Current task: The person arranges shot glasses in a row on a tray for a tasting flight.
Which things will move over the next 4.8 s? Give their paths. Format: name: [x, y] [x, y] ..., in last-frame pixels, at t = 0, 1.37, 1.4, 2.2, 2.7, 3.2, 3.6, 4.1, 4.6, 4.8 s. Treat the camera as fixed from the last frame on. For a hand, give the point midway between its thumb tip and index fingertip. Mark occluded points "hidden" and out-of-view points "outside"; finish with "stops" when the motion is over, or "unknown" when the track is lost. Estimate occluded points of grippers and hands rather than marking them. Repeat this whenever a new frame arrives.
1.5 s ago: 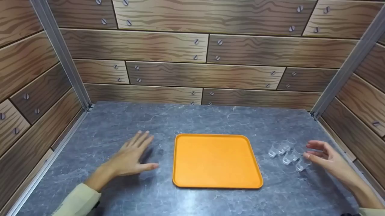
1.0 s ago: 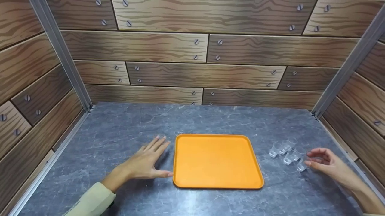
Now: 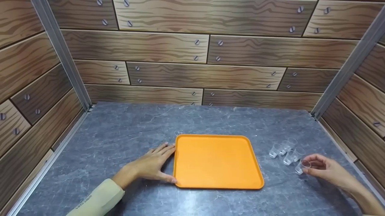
clear shot glass: [302, 167] [284, 156] [282, 156] [252, 155] [235, 154] [219, 152] [206, 155] [193, 154] [186, 156] [185, 155]
right hand: [305, 167] [285, 154] [284, 154] [254, 154] [237, 152] [224, 150] [210, 153] [198, 152] [191, 155] [190, 156]

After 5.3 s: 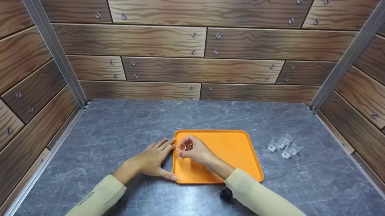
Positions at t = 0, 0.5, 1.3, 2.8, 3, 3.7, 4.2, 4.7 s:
right hand: [186, 152] [185, 151] [189, 148] [229, 139] [237, 137] [259, 136] [267, 139] [282, 138]

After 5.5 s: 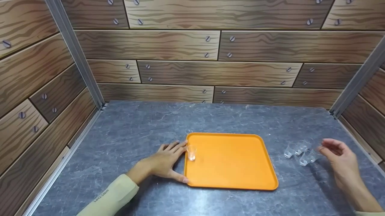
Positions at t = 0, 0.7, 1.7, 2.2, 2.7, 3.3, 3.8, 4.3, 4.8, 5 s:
clear shot glass: [313, 155] [313, 155] [313, 155] [314, 156] [314, 156] [315, 156] [320, 152] [323, 147] [318, 146] [313, 146]
right hand: [320, 145] [320, 150] [318, 151] [317, 152] [317, 154] [318, 153] [322, 148] [323, 145] [319, 143] [316, 143]

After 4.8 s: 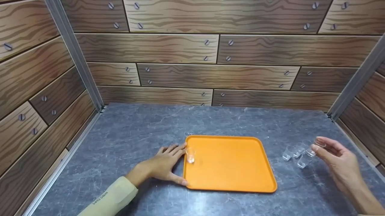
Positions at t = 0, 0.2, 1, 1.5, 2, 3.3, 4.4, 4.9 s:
clear shot glass: [315, 148] [311, 149] [282, 151] [265, 153] [250, 152] [216, 157] [206, 157] [206, 157]

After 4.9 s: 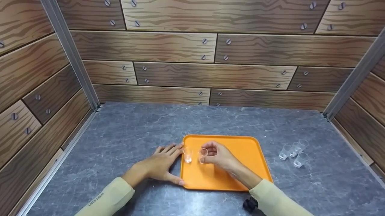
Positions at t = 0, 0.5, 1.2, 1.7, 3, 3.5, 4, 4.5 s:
right hand: [207, 155] [208, 154] [218, 146] [225, 144] [260, 146] [274, 146] [287, 146] [298, 147]

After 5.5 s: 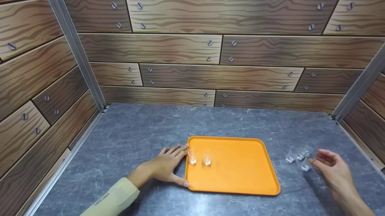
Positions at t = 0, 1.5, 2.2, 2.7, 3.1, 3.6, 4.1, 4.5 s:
clear shot glass: [307, 164] [308, 165] [306, 164] [302, 162] [298, 161] [290, 158] [274, 156] [265, 157]
right hand: [313, 157] [307, 164] [307, 162] [304, 158] [300, 157] [292, 154] [275, 153] [265, 153]

